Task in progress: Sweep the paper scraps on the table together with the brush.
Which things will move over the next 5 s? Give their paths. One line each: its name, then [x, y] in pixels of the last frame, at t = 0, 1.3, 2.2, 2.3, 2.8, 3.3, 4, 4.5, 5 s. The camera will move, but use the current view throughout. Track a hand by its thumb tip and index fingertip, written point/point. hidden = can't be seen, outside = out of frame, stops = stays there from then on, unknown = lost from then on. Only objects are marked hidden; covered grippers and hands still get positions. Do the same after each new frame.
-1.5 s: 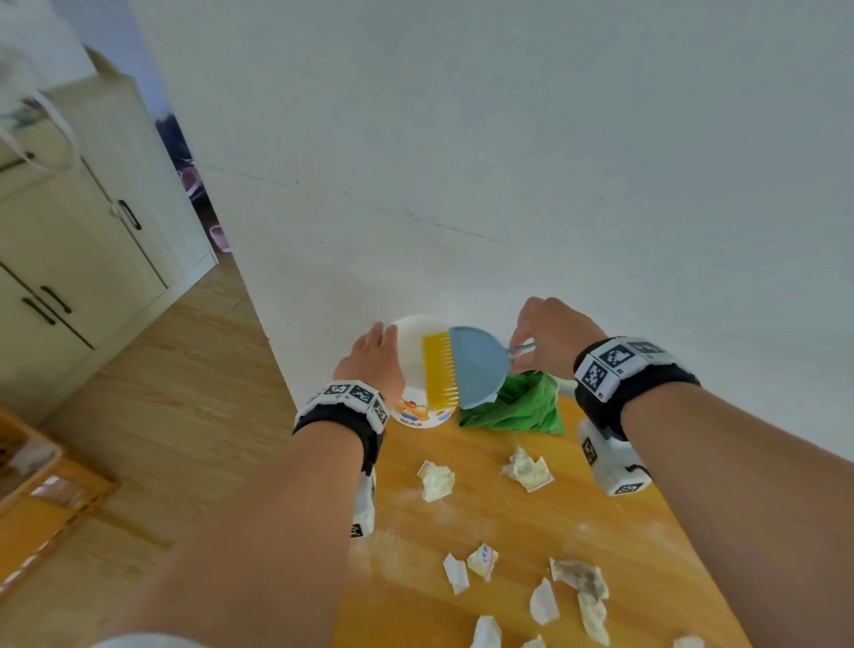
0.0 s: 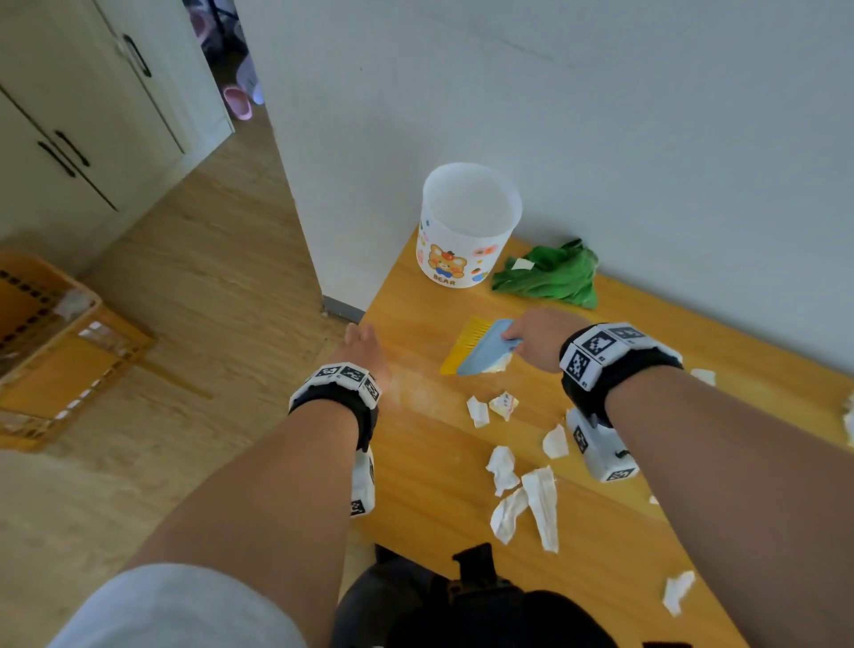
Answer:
blue hand brush with yellow bristles: [480, 347] [388, 383] [532, 418] [513, 441] [534, 500] [561, 487] [422, 461] [332, 482] [522, 447]
crumpled cream paper scrap: [499, 362] hidden [581, 422] stops
left hand: [367, 372]/[363, 324] [334, 410]/[332, 371] [402, 420]/[405, 378] [408, 418]/[408, 418] [450, 460]/[453, 420] [455, 460]/[466, 410] [315, 473]/[311, 424] [260, 489]/[262, 450] [402, 446]/[405, 397]
right hand: [529, 342]/[511, 345] [430, 375]/[402, 365] [561, 408]/[548, 397] [547, 426]/[530, 392] [571, 471]/[549, 453] [600, 458]/[588, 451] [455, 430]/[453, 427] [358, 444]/[358, 441] [558, 425]/[561, 426]

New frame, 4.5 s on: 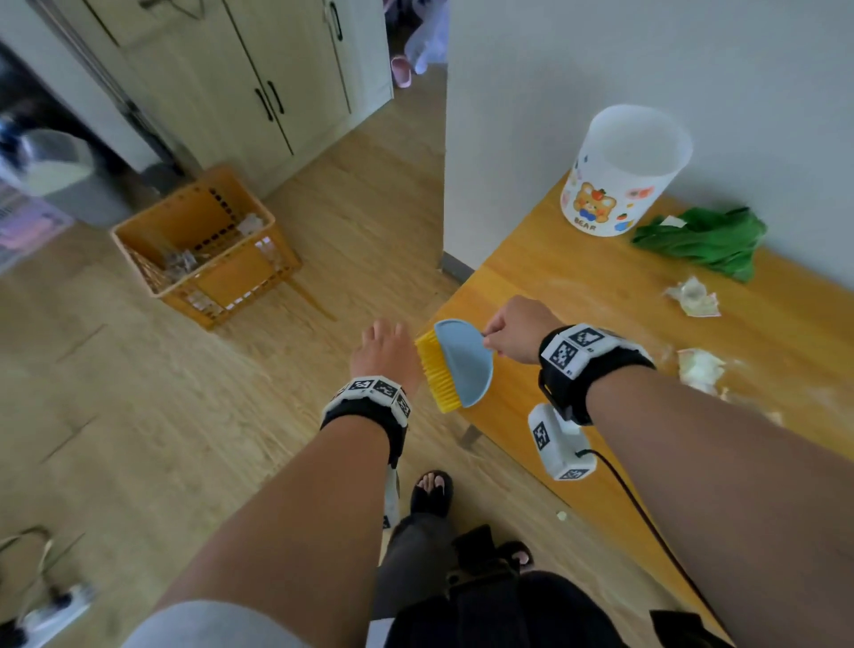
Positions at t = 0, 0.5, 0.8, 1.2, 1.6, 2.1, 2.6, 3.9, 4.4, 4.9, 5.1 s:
blue hand brush with yellow bristles: [455, 363] [636, 387] [719, 351] [728, 259] [710, 294] [761, 372] [812, 360] outside outside outside outside
crumpled cream paper scrap: [694, 297] [694, 297] [694, 297] [694, 297] [713, 320] [761, 397] [752, 412] stops
left hand: [396, 356]/[401, 329] [518, 354]/[529, 315] [563, 347]/[572, 312] [592, 298]/[604, 269] [612, 297]/[630, 274] [666, 340]/[681, 316] [665, 335]/[685, 307] [728, 361]/[737, 337] [722, 371]/[724, 348] [714, 383]/[723, 362] [719, 386]/[730, 365]
right hand: [485, 336]/[483, 338] [683, 371]/[685, 377] [774, 347]/[782, 361] [784, 261]/[748, 258] [768, 311]/[722, 297] [841, 373]/[790, 366] outside/[838, 401] outside outside outside outside

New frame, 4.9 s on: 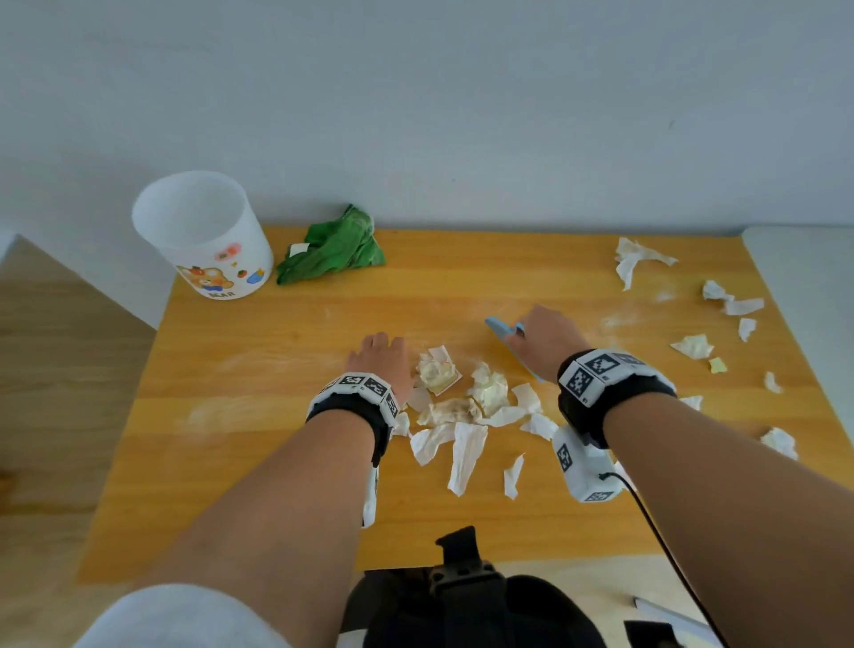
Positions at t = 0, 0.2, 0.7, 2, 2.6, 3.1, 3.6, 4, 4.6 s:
blue hand brush with yellow bristles: [499, 327] [494, 353] [642, 388] [576, 405] [553, 360] [626, 296] [679, 243] [670, 219] [642, 252]
forked white paper scrap: [635, 257] [635, 257] [635, 257] [635, 257] [635, 257] [635, 257] [635, 257] [635, 257] [620, 271]
left hand: [394, 368]/[397, 341] [398, 368]/[402, 341] [467, 364]/[477, 338] [410, 364]/[419, 334] [413, 352]/[420, 328] [486, 323]/[487, 303] [565, 289]/[556, 274] [573, 294]/[556, 278] [560, 301]/[543, 284]
right hand: [513, 331]/[532, 352] [499, 333]/[526, 345] [654, 352]/[669, 380] [580, 372]/[587, 393] [569, 341]/[581, 364] [659, 300]/[641, 307] [711, 243]/[692, 239] [697, 224]/[683, 238] [660, 256]/[647, 265]

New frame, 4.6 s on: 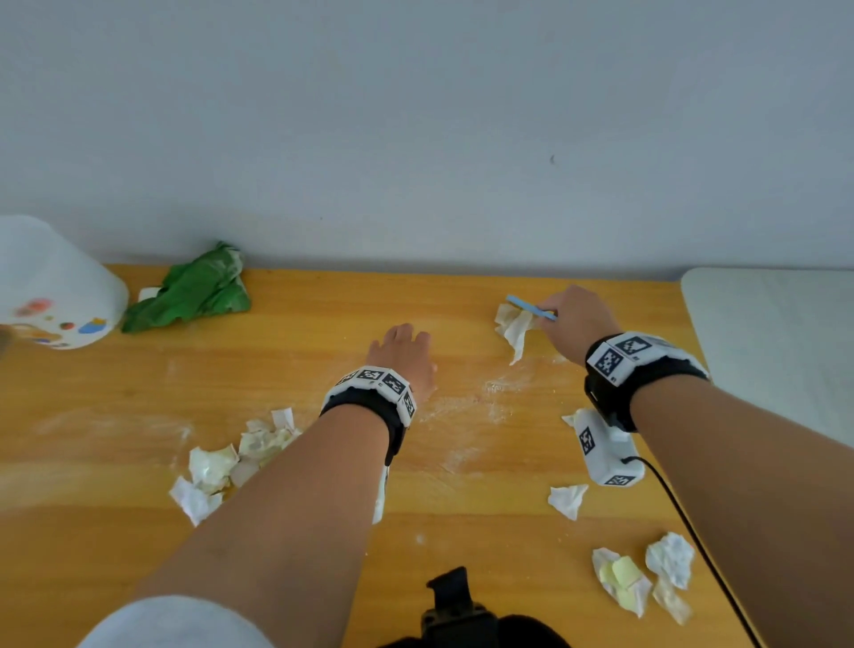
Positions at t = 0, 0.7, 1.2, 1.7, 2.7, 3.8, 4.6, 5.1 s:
blue hand brush with yellow bristles: [528, 307] [491, 383] [633, 332] [668, 334] [500, 395] [369, 430] [652, 412] [638, 427]
forked white paper scrap: [514, 325] [470, 408] [489, 420] [479, 420] [457, 419] [346, 501] hidden hidden
twisted white paper scrap: [637, 362] [637, 362] [637, 362] [637, 362] [477, 391] hidden hidden hidden
left hand: [430, 361]/[423, 337] [417, 377]/[417, 350] [487, 366]/[482, 344] [518, 363]/[515, 343] [407, 384]/[412, 357] [319, 419]/[334, 387] [466, 428]/[471, 395] [462, 436]/[465, 404]
right hand: [546, 314]/[537, 322] [507, 363]/[505, 375] [657, 324]/[670, 351] [694, 337]/[689, 355] [509, 372]/[530, 395] [389, 402]/[400, 435] [675, 420]/[672, 442] [654, 436]/[653, 454]

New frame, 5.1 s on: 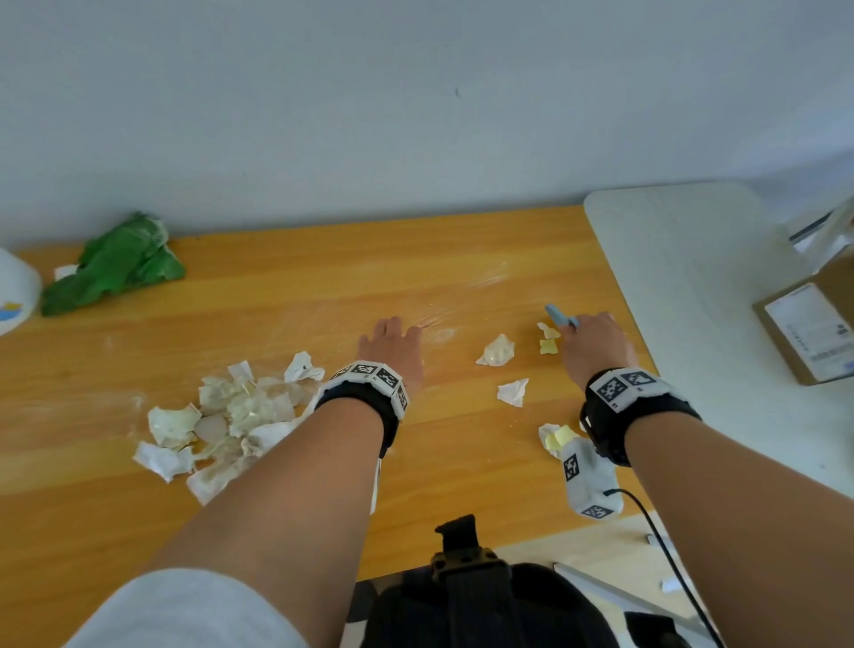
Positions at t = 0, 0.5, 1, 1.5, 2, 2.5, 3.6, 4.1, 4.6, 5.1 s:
blue hand brush with yellow bristles: [558, 317] [505, 337] [455, 363] [483, 387] [399, 379] [378, 373] [469, 359] [397, 388] [467, 384] [650, 411]
small white paper scrap: [512, 391] [512, 391] [512, 391] [512, 391] [397, 413] [365, 423] [365, 423] [365, 423] hidden hidden
small cream paper scrap: [496, 351] [496, 351] [429, 368] [313, 394] [313, 394] hidden hidden hidden hidden hidden
left hand: [414, 356]/[413, 330] [391, 358]/[390, 332] [350, 370]/[354, 343] [333, 369]/[343, 340] [306, 371]/[321, 341] [304, 373]/[317, 343] [367, 376]/[373, 346] [294, 394]/[304, 361] [350, 383]/[364, 351] [472, 391]/[483, 362]
right hand: [570, 319]/[573, 337] [523, 315]/[531, 345] [462, 337]/[470, 370] [493, 352]/[497, 381] [420, 362]/[415, 374] [396, 359]/[403, 365] [484, 329]/[508, 358] [403, 360]/[420, 393] [484, 357]/[496, 391] [675, 378]/[679, 427]

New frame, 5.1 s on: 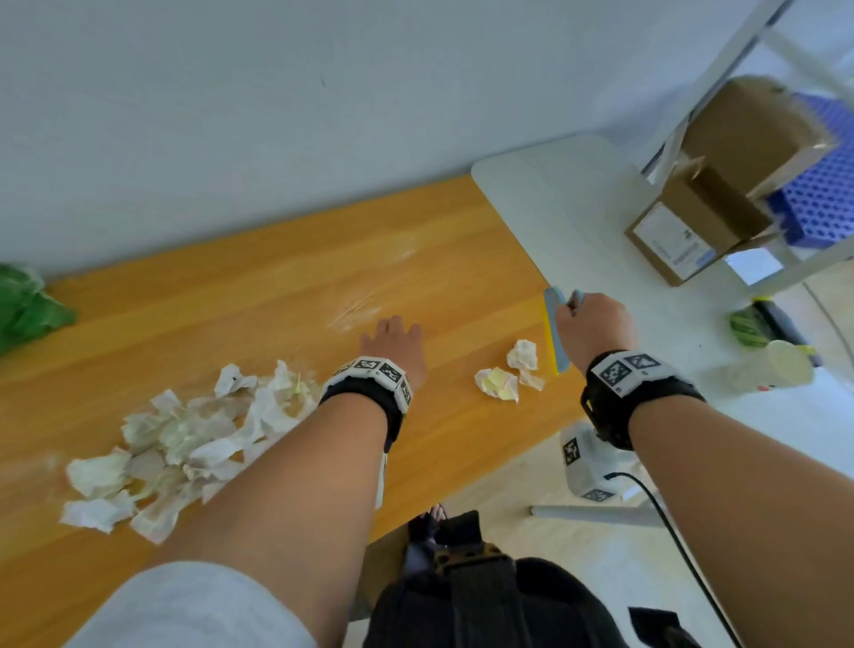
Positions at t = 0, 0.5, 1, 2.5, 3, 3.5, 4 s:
blue hand brush with yellow bristles: [555, 329] [506, 364] [374, 379] [23, 497] [77, 435] [18, 530] [65, 461]
crumpled yellow and white paper scrap: [496, 383] [477, 395] [339, 429] hidden [273, 471] stops
crumpled white paper ball: [522, 355] [489, 362] [351, 379] hidden hidden hidden hidden
small white paper scrap: [97, 512] [97, 512] [97, 512] [97, 512] [97, 512] [119, 530] hidden
left hand: [407, 357]/[413, 330] [380, 367]/[385, 340] [288, 382]/[293, 354] outside outside outside outside
right hand: [568, 296]/[579, 334] [502, 339]/[514, 359] [378, 348]/[390, 380] [28, 454]/[59, 472] [84, 400]/[108, 412] [8, 487]/[46, 490] [76, 418]/[91, 427]

